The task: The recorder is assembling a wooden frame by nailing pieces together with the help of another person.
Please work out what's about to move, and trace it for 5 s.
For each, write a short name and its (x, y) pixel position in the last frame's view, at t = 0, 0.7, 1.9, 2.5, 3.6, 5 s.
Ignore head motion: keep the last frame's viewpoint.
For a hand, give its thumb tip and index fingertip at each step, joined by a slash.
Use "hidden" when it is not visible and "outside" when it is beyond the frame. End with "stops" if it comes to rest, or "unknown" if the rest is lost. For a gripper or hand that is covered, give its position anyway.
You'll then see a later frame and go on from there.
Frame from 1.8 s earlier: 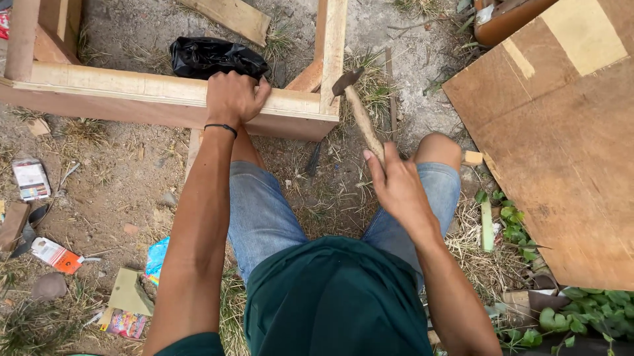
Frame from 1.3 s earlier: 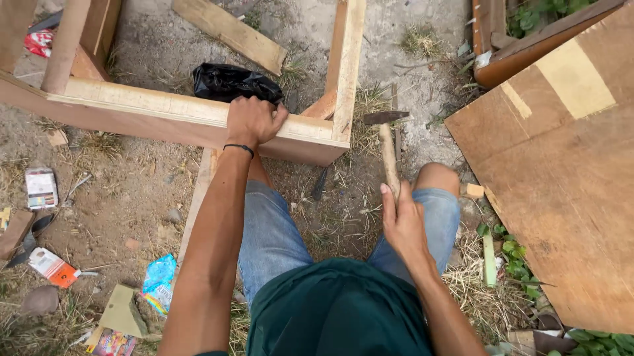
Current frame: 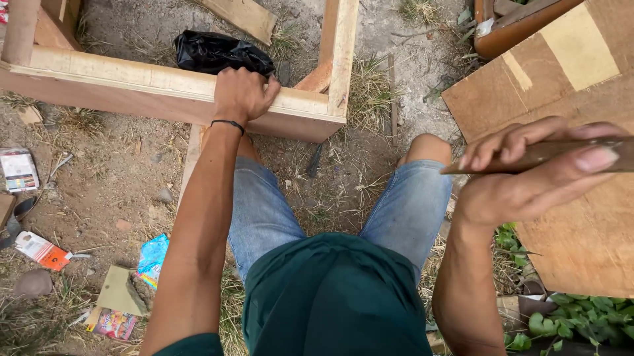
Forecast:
hammer with wooden handle: (565, 155) (548, 151) (379, 116) (365, 133) (486, 104) (348, 147)
left hand: (272, 78)/(255, 91) (270, 79)/(253, 89) (268, 76)/(252, 91) (270, 70)/(253, 90) (261, 69)/(244, 86) (317, 107)/(277, 49)
right hand: (531, 146)/(512, 130) (516, 145)/(487, 149) (389, 146)/(394, 157) (372, 154)/(380, 161) (408, 133)/(414, 132) (347, 163)/(335, 175)

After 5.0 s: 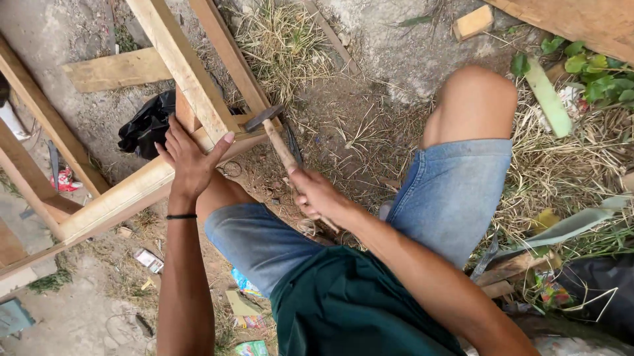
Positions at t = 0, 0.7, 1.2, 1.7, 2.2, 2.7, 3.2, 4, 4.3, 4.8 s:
hammer with wooden handle: (284, 155) (300, 166) (307, 176) (292, 175) (306, 130) (282, 152) (302, 146) (287, 146) (290, 137) (332, 105)
left hand: (232, 140)/(167, 118) (214, 140)/(171, 112) (273, 147)/(269, 120) (252, 127)/(247, 129) (251, 147)/(231, 132) (249, 146)/(231, 130) (258, 135)/(235, 120) (258, 135)/(240, 122) (258, 132)/(244, 117) (261, 196)/(256, 195)
right hand: (291, 173)/(289, 189) (292, 174)/(293, 185) (299, 185)/(300, 192) (281, 189)/(286, 197) (300, 151)/(291, 157) (284, 168)/(276, 177) (299, 162)/(290, 164) (289, 165)/(285, 165) (289, 155)/(289, 162) (323, 138)/(334, 130)

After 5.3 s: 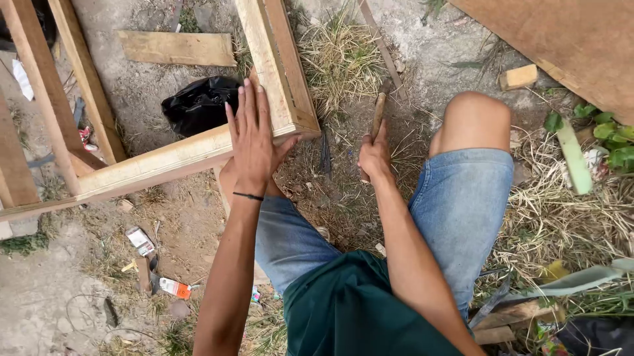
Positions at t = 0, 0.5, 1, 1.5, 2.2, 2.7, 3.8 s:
hammer with wooden handle: (377, 119) (381, 121) (390, 115) (385, 68) (429, 70) (406, 77) (311, 95)
left hand: (300, 142)/(262, 88) (305, 164)/(288, 131) (286, 154)/(235, 112) (287, 136)/(243, 83) (212, 119)/(208, 139) (220, 121)/(217, 135) (220, 125)/(218, 142)
right hand: (368, 136)/(390, 117) (373, 135)/(391, 115) (388, 128)/(389, 102) (395, 101)/(402, 70) (432, 103)/(445, 70) (410, 111)/(423, 77) (329, 118)/(329, 90)

